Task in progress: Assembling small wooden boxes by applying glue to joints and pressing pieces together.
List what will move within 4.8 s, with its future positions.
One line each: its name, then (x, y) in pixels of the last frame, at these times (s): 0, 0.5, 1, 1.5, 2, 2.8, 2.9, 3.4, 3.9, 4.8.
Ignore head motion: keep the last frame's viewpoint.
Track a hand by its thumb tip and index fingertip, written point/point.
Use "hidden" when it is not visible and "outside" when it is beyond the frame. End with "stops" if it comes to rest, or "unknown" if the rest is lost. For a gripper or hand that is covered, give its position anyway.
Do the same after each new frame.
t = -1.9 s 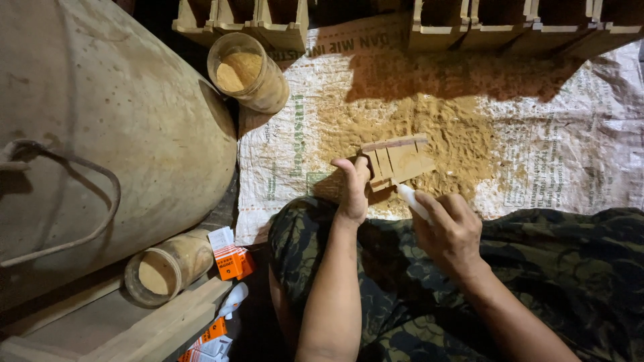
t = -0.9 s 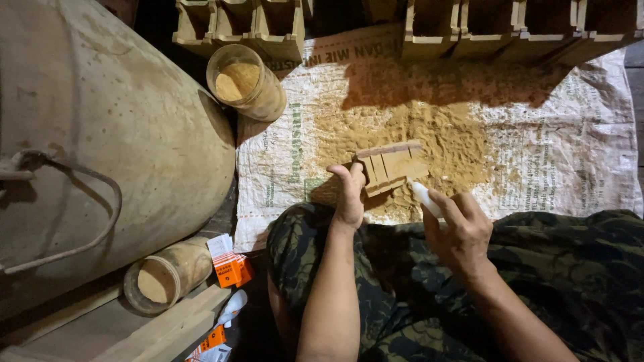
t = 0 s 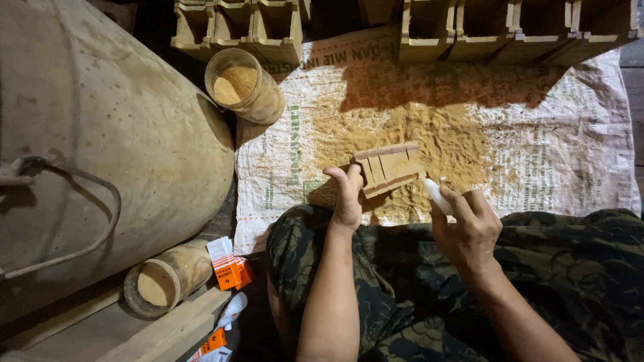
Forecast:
small wooden box: (387, 168) (358, 158) (349, 149) (378, 150) (396, 172) (409, 182) (408, 181) (413, 184) stops
small white glue bottle: (438, 196) (473, 181) (521, 163) stops
left hand: (329, 178)/(369, 170) (367, 208)/(361, 154) (346, 159)/(345, 176) (366, 184)/(361, 173) (389, 195)/(389, 187) (400, 210)/(394, 144) (399, 210)/(393, 144) (398, 213)/(397, 150) (395, 214)/(394, 151) (404, 214)/(396, 155)
right hand: (439, 198)/(441, 192) (464, 190)/(480, 182) (519, 168)/(529, 172) (540, 191)/(570, 172) (440, 164)/(440, 151) (450, 164)/(450, 160) (451, 166)/(450, 163) (443, 172)/(447, 166) (447, 173)/(448, 159) (439, 170)/(440, 169)

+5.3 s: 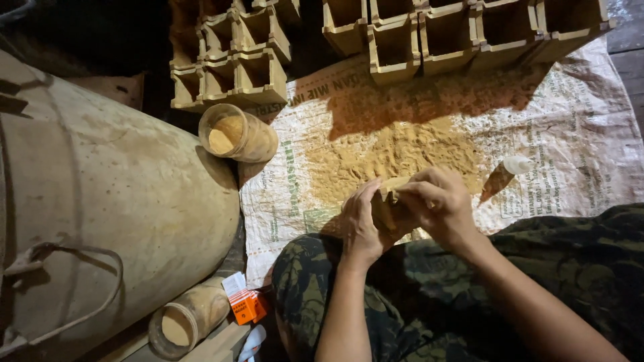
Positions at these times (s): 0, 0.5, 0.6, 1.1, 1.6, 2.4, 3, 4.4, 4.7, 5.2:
small wooden box: (390, 206) (386, 207) (385, 208) (387, 207) (383, 207) (353, 187) (362, 190) (367, 190) (371, 192) (373, 190)
left hand: (404, 223)/(381, 185) (398, 214)/(380, 186) (396, 218)/(380, 187) (402, 226)/(382, 188) (397, 222)/(378, 185) (380, 207)/(323, 172) (382, 211)/(335, 170) (378, 216)/(339, 169) (383, 216)/(338, 170) (387, 211)/(348, 171)
right hand: (401, 193)/(402, 194) (398, 204)/(393, 208) (397, 203)/(392, 204) (395, 208)/(390, 198) (386, 214)/(380, 195) (430, 189)/(431, 185) (417, 191)/(418, 189) (413, 192)/(410, 185) (430, 197)/(427, 187) (389, 210)/(392, 211)

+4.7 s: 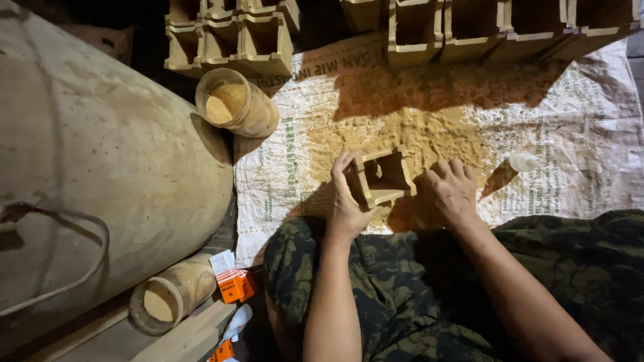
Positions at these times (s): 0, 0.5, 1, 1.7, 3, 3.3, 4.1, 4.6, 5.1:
left hand: (391, 204)/(351, 151) (397, 198)/(361, 154) (385, 195)/(359, 154) (381, 195)/(360, 153) (390, 202)/(355, 152) (392, 199)/(357, 153) (385, 195)/(359, 151) (384, 204)/(356, 147) (378, 206)/(358, 149)
right hand: (433, 189)/(431, 179) (398, 199)/(400, 200) (387, 210)/(381, 213) (391, 213)/(373, 205) (436, 179)/(439, 182) (402, 191)/(404, 195) (391, 204)/(370, 200) (418, 164)/(421, 145) (397, 164)/(398, 142)

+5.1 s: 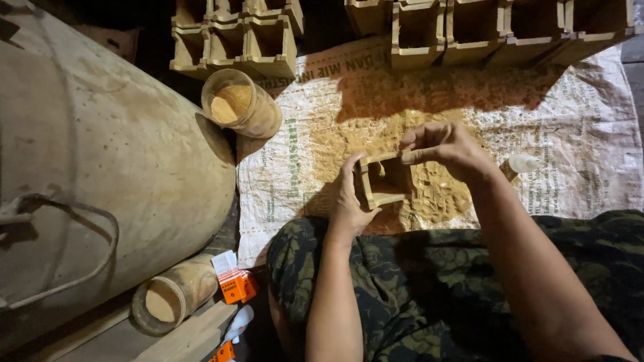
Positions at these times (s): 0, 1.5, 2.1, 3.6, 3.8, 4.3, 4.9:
small white glue bottle: (523, 163) (458, 170) (435, 174) (429, 176) (429, 176) (442, 176) (407, 190)
left hand: (383, 207)/(363, 150) (390, 207)/(363, 154) (392, 205)/(363, 152) (394, 201)/(365, 154) (396, 202)/(364, 153) (398, 200)/(368, 155) (381, 194)/(376, 161)
right hand: (403, 164)/(403, 143) (446, 176)/(464, 163) (436, 174)/(438, 167) (433, 178)/(433, 172) (433, 177)/(434, 173) (444, 173)/(447, 168) (410, 186)/(411, 180)

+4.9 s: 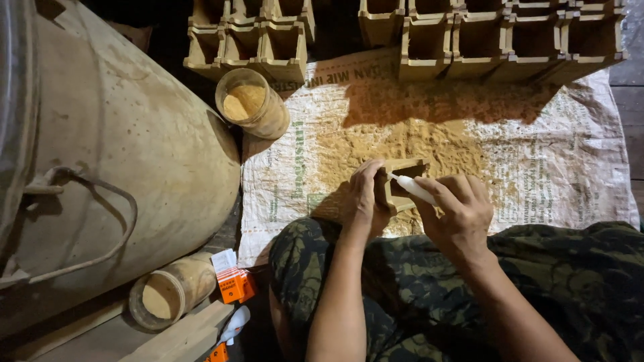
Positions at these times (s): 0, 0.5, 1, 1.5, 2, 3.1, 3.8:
small wooden box: (402, 184) (402, 184) (401, 184) (402, 184) (400, 182) (390, 176) (388, 177)
small white glue bottle: (416, 189) (414, 189) (421, 188) (423, 188) (427, 187) (406, 215) (436, 207)
left hand: (385, 196)/(384, 163) (384, 194)/(381, 164) (386, 193)/(382, 162) (385, 194)/(381, 163) (381, 193)/(377, 161) (387, 203)/(366, 158) (397, 197)/(365, 156)
right hand: (416, 188)/(418, 182) (413, 187)/(415, 182) (422, 186)/(423, 184) (423, 186)/(427, 181) (426, 184)/(430, 179) (408, 217)/(408, 206) (428, 205)/(441, 199)

